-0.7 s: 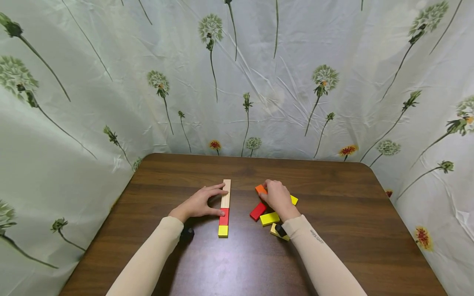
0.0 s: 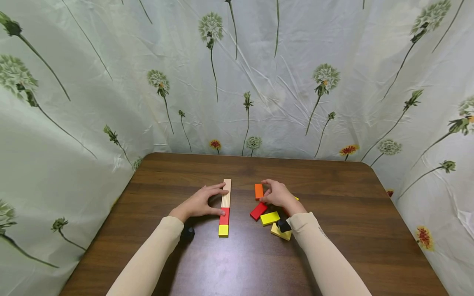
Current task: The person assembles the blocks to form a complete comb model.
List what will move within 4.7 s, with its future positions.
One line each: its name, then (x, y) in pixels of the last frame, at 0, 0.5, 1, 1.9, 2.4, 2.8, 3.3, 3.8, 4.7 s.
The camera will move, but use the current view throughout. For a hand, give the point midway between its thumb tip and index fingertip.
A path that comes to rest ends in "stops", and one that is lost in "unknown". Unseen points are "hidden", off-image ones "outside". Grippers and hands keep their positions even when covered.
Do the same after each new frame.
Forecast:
orange rectangular block: (259, 192) (258, 191) (258, 191) (248, 196) (238, 219) (229, 240) (224, 251) stops
right hand: (259, 193) (258, 193) (258, 194) (248, 201) (238, 223) (229, 245) (223, 256) stops

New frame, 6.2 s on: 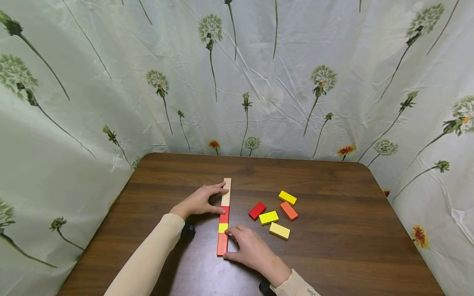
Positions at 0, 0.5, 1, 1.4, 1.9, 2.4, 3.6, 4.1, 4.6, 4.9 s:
red rectangular block: (257, 210) (257, 210) (257, 210) (257, 210) (257, 210) (257, 210) (257, 210) (257, 207) (249, 222) (241, 236)
right hand: (222, 248) (223, 246) (223, 246) (223, 246) (236, 229) (256, 214) (259, 215) (258, 211) (250, 226) (243, 241)

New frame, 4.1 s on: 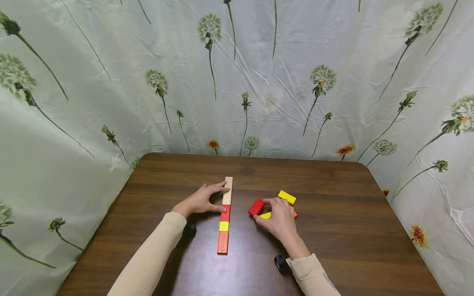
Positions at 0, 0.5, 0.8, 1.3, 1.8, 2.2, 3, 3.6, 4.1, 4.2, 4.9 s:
red rectangular block: (256, 207) (248, 222) (241, 236) (231, 264) (224, 273) (222, 272) (222, 266) stops
right hand: (257, 211) (250, 226) (242, 241) (230, 267) (224, 276) (221, 277) (222, 275) (221, 267) stops

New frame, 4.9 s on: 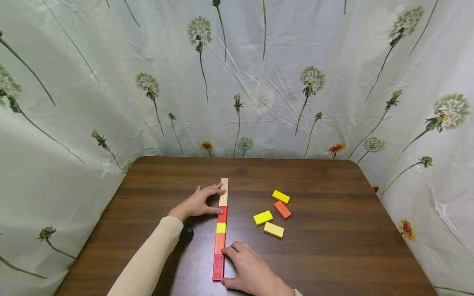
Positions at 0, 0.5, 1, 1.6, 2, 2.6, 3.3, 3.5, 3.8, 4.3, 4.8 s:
right hand: (218, 269) (218, 269) (219, 269) (218, 268) (219, 268) (218, 268) (218, 268) (219, 268) (219, 268) (245, 234) (284, 200)

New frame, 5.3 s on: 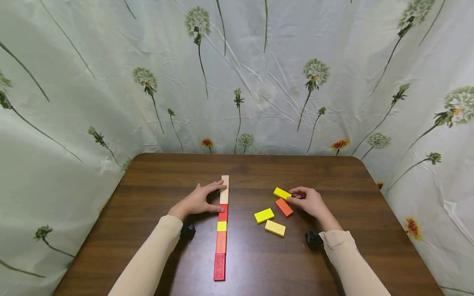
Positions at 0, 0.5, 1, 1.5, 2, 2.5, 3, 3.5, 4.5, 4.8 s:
bright yellow rectangular block: (282, 193) (283, 194) (282, 193) (283, 192) (283, 192) (282, 189) (268, 180) (248, 178) (237, 180) (236, 179)
right hand: (287, 197) (288, 198) (288, 197) (289, 196) (289, 196) (289, 193) (275, 183) (255, 181) (243, 182) (242, 182)

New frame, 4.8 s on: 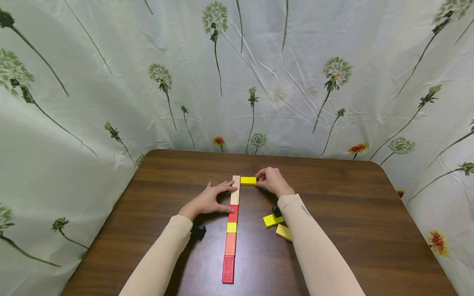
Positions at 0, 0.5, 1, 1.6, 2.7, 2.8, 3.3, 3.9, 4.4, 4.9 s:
right hand: (254, 183) (253, 181) (255, 182) (263, 188) (268, 205) (269, 206) (271, 212) (271, 215) (272, 213) (276, 214)

